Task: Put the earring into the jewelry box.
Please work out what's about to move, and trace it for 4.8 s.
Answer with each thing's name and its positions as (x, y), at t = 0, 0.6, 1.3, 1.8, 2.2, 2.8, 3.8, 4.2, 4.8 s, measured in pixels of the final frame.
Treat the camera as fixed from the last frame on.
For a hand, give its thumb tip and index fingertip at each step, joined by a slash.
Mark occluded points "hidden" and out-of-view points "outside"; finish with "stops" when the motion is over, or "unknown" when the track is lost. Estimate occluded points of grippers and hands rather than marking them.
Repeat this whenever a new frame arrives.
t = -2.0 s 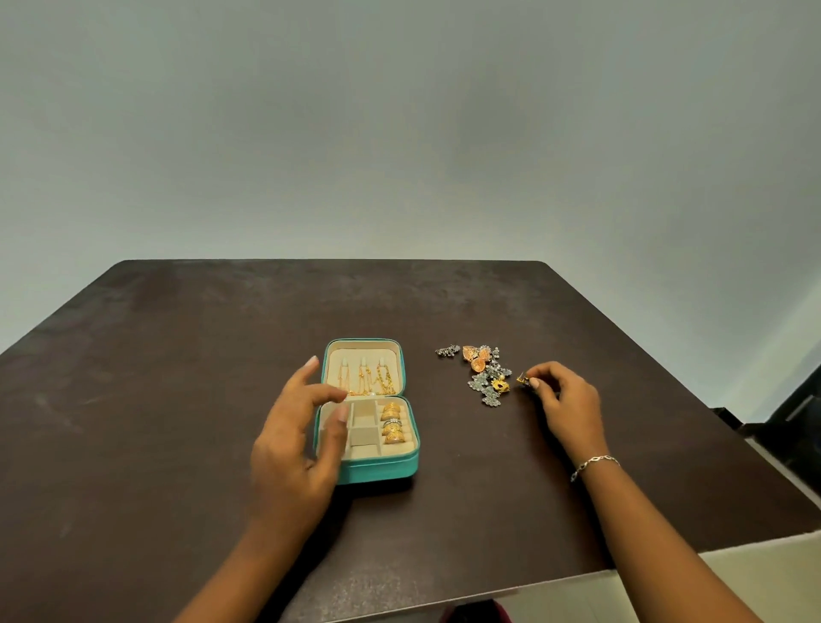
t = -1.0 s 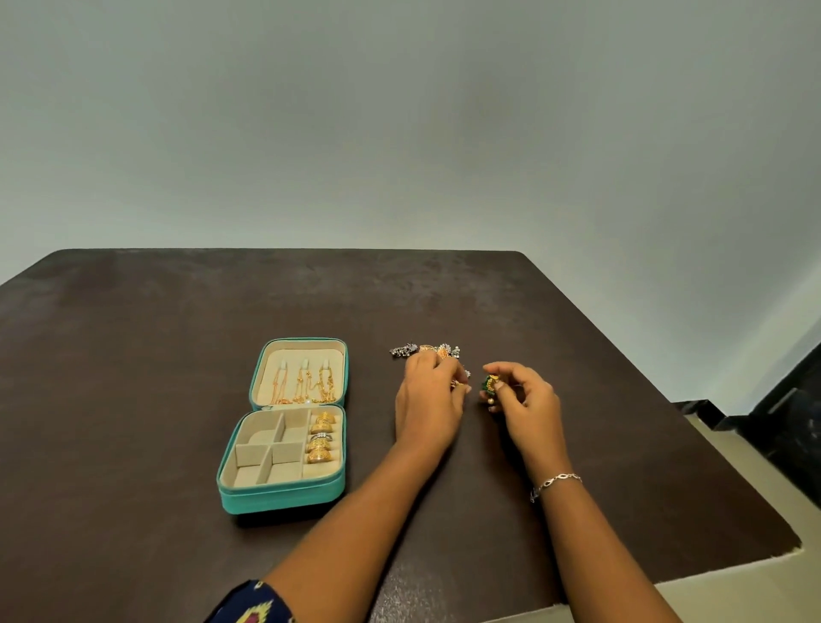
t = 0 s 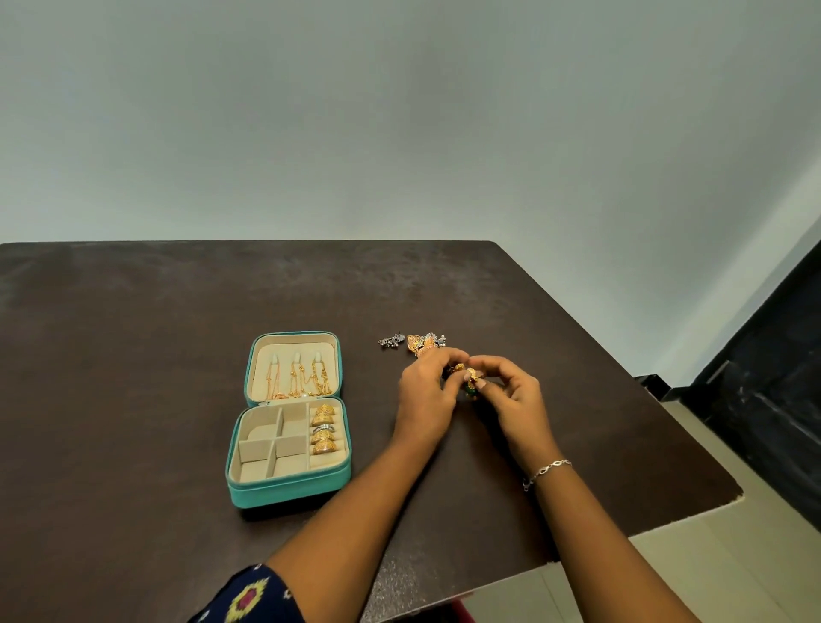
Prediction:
gold earring with green beads: (473, 382) (471, 423) (448, 440) (348, 386) (251, 417) hidden (252, 438) stops
gold earring with green beads: (458, 370) (458, 405) (420, 410) (223, 383) (217, 411) (219, 408) (247, 411) (256, 430) hidden
left hand: (460, 370)/(467, 359) (463, 409)/(469, 400) (420, 412)/(433, 386) (223, 385)/(230, 368) (222, 412)/(233, 393) (211, 412)/(225, 393) (214, 413)/(205, 381) (198, 416)/(202, 383) (197, 416)/(200, 379)
right hand: (469, 380)/(465, 364) (469, 417)/(463, 400) (451, 434)/(443, 416) (356, 380)/(349, 368) (263, 408)/(248, 404) (255, 422)/(248, 415) (259, 393)/(243, 394) (263, 405)/(251, 414) (257, 412)/(246, 417)

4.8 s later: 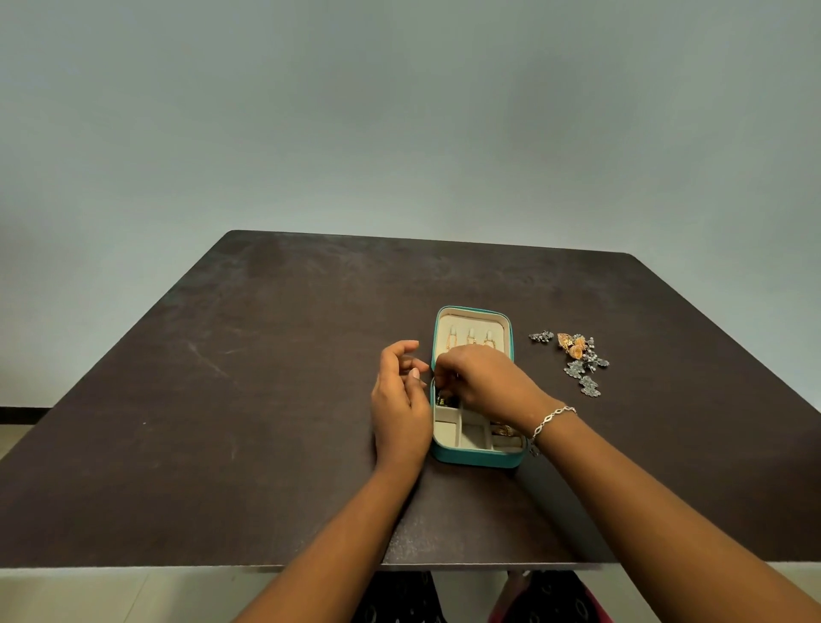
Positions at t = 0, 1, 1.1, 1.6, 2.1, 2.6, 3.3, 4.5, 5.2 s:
peach and gold bell earring: (577, 348) (577, 348) (577, 348) (577, 348) (561, 342) (578, 345) (621, 356) (616, 380) (619, 379)
peach and gold bell earring: (564, 340) (564, 340) (564, 340) (564, 340) (566, 338) (568, 336) (613, 345) (602, 370) (593, 373)
left hand: (409, 371)/(418, 342) (619, 383)/(622, 367) (618, 385)/(623, 372) (556, 356)/(560, 337) (553, 354)/(559, 337) (550, 355)/(558, 334) (621, 350)/(612, 339) (596, 376)/(608, 362) (592, 372)/(595, 366)
right hand: (446, 377)/(437, 380) (614, 365)/(616, 364) (612, 354)/(613, 352) (586, 336)/(575, 333) (562, 336)/(557, 334) (572, 329)/(570, 331) (617, 342)/(614, 340) (607, 361)/(601, 357) (616, 360)/(622, 357)

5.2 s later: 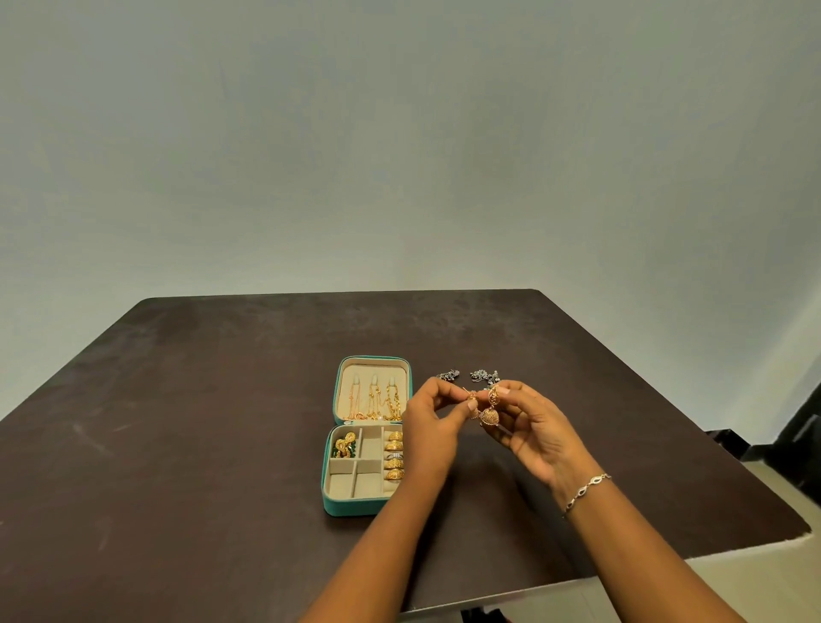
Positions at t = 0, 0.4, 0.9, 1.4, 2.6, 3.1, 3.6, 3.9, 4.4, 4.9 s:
peach and gold bell earring: (490, 410) (484, 410) (423, 415) (369, 431) (370, 478) (376, 485) stops
peach and gold bell earring: (473, 406) (449, 398) (339, 386) (326, 421) (333, 418) (358, 431) (369, 447) (386, 454) (368, 471) (365, 480)
left hand: (474, 405)/(470, 399) (448, 386)/(453, 372) (341, 384)/(348, 368) (320, 418)/(330, 398) (329, 421)/(331, 409) (362, 430)/(359, 400) (359, 429)/(348, 412) (359, 437)/(368, 435) (356, 463)/(358, 464) (350, 469)/(360, 460)
right hand: (492, 392)/(494, 388) (489, 395)/(476, 386) (433, 390)/(413, 390) (361, 428)/(358, 413) (352, 470)/(350, 456) (368, 432)/(345, 393) (368, 448)/(355, 430) (390, 445)/(378, 441) (373, 453)/(369, 453) (370, 458)/(366, 455)

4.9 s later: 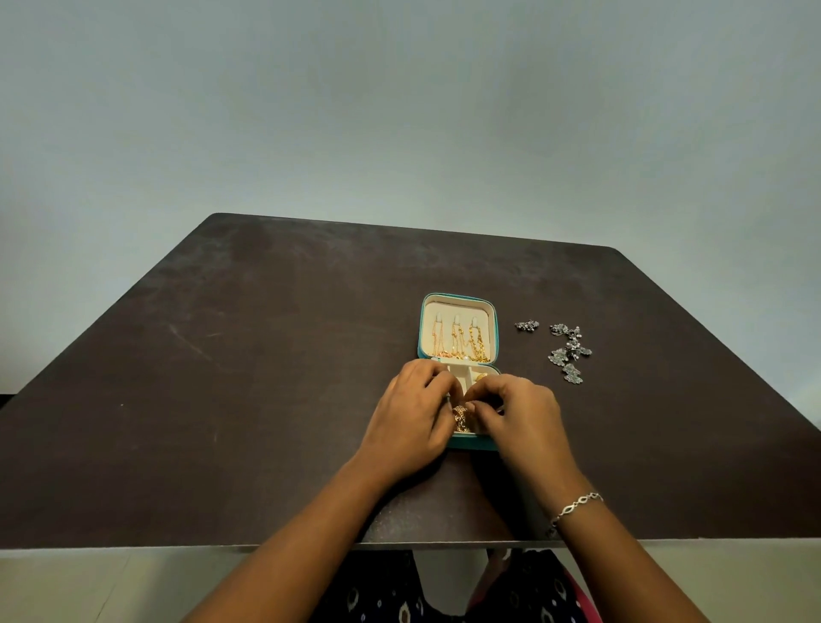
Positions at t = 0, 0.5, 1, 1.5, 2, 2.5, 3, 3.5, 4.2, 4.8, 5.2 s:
silver fan-shaped earring: (572, 374) (572, 374) (572, 374) (572, 374) (572, 374) (572, 374) (572, 374) (572, 374) (572, 374) (574, 379) (598, 369)
left hand: (449, 403)/(452, 396) (450, 404)/(453, 398) (445, 403)/(450, 399) (443, 404)/(451, 398) (444, 403)/(451, 397) (450, 400)/(455, 393) (439, 402)/(454, 398) (461, 406)/(474, 382) (575, 379)/(581, 377) (555, 339)/(555, 331) (560, 335)/(560, 338)
right hand: (467, 396)/(461, 392) (461, 410)/(460, 400) (471, 395)/(463, 391) (480, 395)/(464, 385) (479, 407)/(463, 390) (478, 411)/(461, 406) (492, 407)/(462, 395) (561, 382)/(546, 377) (602, 369)/(602, 364) (569, 366)/(568, 364) (592, 361)/(592, 364)

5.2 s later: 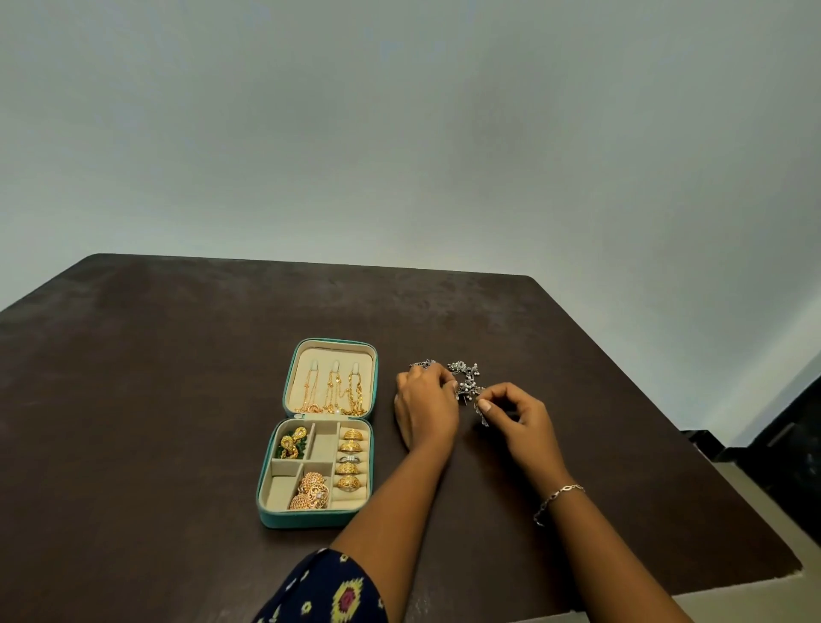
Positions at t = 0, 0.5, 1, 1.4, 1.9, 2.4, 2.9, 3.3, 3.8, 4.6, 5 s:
silver fan-shaped earring: (482, 412) (504, 429) (500, 433) (496, 430) (492, 426) (489, 426) (477, 433) (438, 423) (302, 441) (274, 492) (275, 496)
silver fan-shaped earring: (460, 394) (464, 416) (474, 425) (469, 427) (466, 426) (459, 431) (455, 448) (395, 405) (233, 420) (246, 430) (258, 428)
left hand: (449, 376)/(450, 378) (459, 400)/(465, 403) (467, 418)/(471, 416) (469, 409)/(484, 417) (460, 420)/(480, 405) (451, 420)/(476, 409) (457, 438)/(468, 422) (411, 410)/(414, 383) (256, 414)/(244, 395) (248, 437)/(243, 421) (260, 438)/(252, 414)
right hand: (478, 403)/(476, 407) (501, 420)/(501, 417) (498, 425)/(498, 412) (500, 422)/(498, 412) (499, 421)/(499, 408) (496, 426)/(501, 411) (484, 427)/(484, 410) (451, 420)/(449, 405) (314, 428)/(292, 426) (280, 467)/(259, 461) (262, 430)/(250, 414)

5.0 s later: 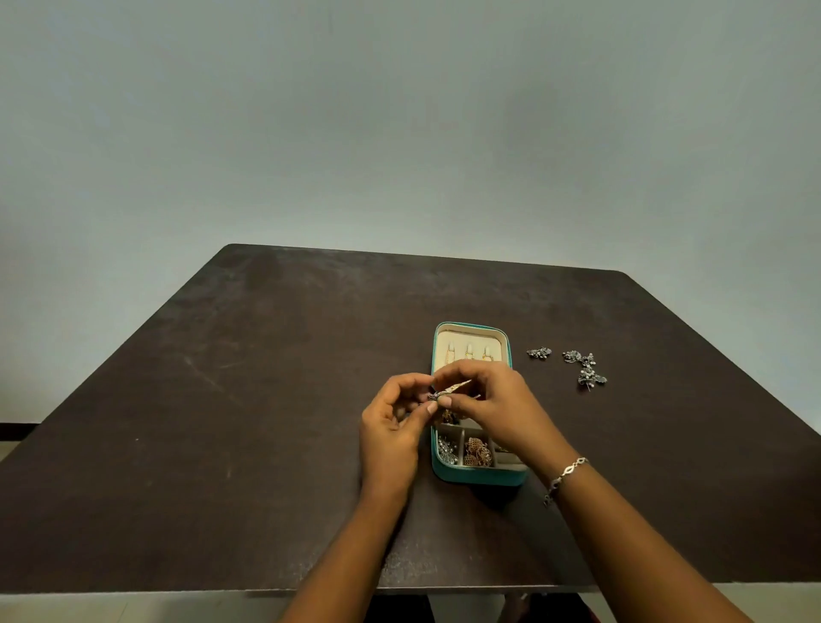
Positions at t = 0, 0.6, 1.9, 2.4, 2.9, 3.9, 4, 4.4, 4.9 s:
silver fan-shaped earring: (434, 396) (447, 442) hidden (450, 442) stops
dark silver dangling earring: (595, 379) (595, 379) (595, 379) (595, 379) (595, 379) (619, 388) (617, 392) (618, 376) (702, 381)
left hand: (433, 404)/(436, 383) (403, 397)/(417, 393) (467, 388)/(473, 381) (610, 419)/(607, 409) (567, 374)/(569, 366) (623, 382)/(610, 379) (618, 379)/(608, 380) (623, 380)/(610, 382) (555, 377)/(569, 369)
right hand: (438, 397)/(427, 383) (453, 435)/(441, 434) (576, 421)/(571, 418) (618, 395)/(618, 389) (603, 367)/(605, 370) (614, 367)/(616, 370) (614, 368)/(615, 371) (620, 362)/(618, 365) (704, 362)/(706, 357)

